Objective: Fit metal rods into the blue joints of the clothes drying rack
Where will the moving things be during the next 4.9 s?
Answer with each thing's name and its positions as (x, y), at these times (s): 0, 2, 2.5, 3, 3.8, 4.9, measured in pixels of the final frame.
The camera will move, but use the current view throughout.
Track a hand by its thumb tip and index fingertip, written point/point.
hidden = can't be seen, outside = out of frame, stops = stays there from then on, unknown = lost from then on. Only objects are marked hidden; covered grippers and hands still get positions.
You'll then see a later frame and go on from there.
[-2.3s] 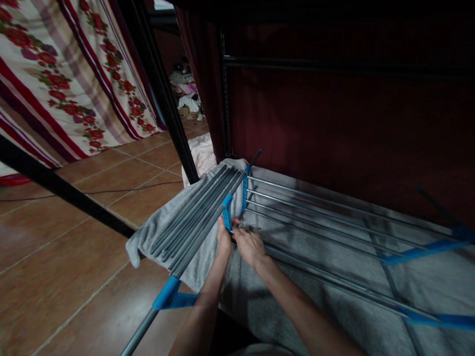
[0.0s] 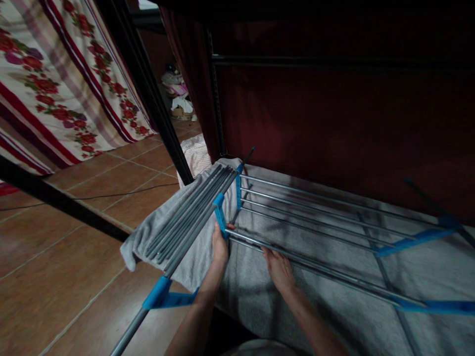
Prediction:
left hand: (216, 224)/(231, 230) (229, 226)/(232, 225) (226, 225)/(229, 224) (226, 228)/(228, 225) (239, 235)/(235, 227) (314, 195)/(312, 193)
right hand: (267, 256)/(261, 248) (395, 309)/(397, 302) unknown

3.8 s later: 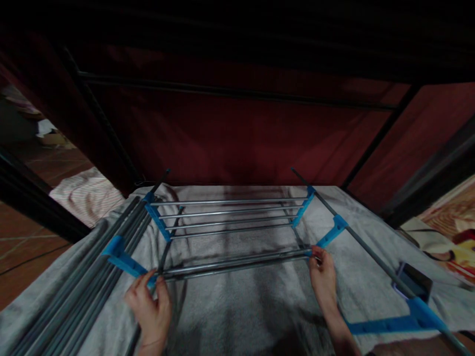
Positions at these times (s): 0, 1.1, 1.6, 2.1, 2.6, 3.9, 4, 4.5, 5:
left hand: (164, 277)/(157, 270) (233, 202)/(233, 200) (233, 202)/(233, 199) (233, 201)/(234, 198) (233, 201)/(234, 198) (230, 204)/(226, 205) (229, 204)/(226, 205) (152, 208)/(140, 196) (138, 214)/(140, 209)

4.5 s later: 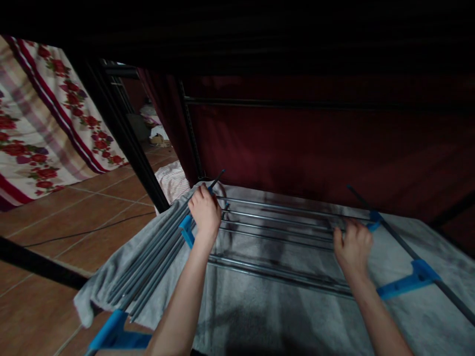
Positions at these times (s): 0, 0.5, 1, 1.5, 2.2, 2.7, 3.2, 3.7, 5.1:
left hand: (215, 199)/(209, 188) (204, 201)/(205, 197) (207, 200)/(206, 198) (208, 202)/(207, 201) (216, 210)/(213, 210) (213, 207)/(209, 198) (211, 212)/(209, 198) (216, 212)/(209, 195) unknown
right hand: (337, 231)/(343, 220) (319, 219)/(316, 213) (320, 218)/(316, 214) (320, 218)/(316, 210) (365, 235)/(375, 225) (370, 234)/(373, 225) (369, 233)/(370, 228) (368, 232)/(371, 222) (292, 325)/(283, 316)

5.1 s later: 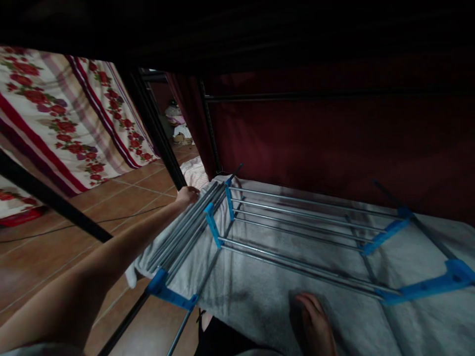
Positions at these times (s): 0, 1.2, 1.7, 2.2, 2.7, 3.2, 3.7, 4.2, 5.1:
gray metal rod: hidden hidden hidden hidden (220, 194) (288, 204) (291, 235) (280, 237) (283, 242)
right hand: (303, 310)/(294, 301) (305, 312)/(293, 300) (304, 311)/(293, 300) (304, 310)/(293, 300) (305, 310)/(293, 299) (305, 311)/(293, 298) (305, 312)/(292, 296) (307, 313)/(295, 298) (372, 261)/(376, 261)

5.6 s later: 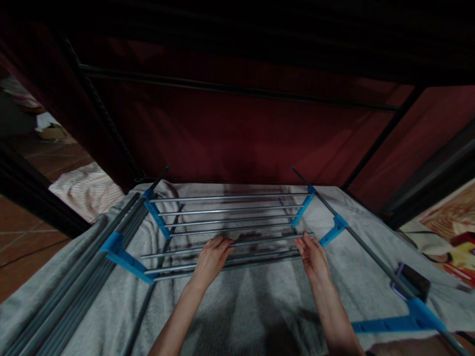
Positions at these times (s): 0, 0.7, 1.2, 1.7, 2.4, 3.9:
gray metal rod: (232, 245) (240, 259) (256, 286) (235, 288) stops
left hand: (231, 248)/(234, 244) (241, 264)/(248, 259) (260, 293)/(266, 289) (231, 292)/(238, 290) (233, 282)/(238, 275) (231, 268)/(227, 268)
right hand: (304, 235)/(307, 240) (320, 260)/(320, 259) (325, 273)/(325, 273) (300, 280)/(298, 280) (283, 261)/(280, 251) (281, 263)/(276, 257)

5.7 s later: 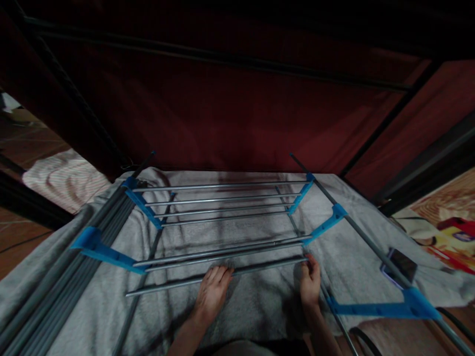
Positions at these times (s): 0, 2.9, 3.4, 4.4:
left hand: (228, 277)/(234, 272) (193, 283)/(203, 272) (198, 283)/(208, 275) (204, 283)/(210, 275)
right hand: (304, 265)/(307, 255) (308, 259)/(306, 257) (304, 256)/(303, 254) (295, 259)/(295, 256)

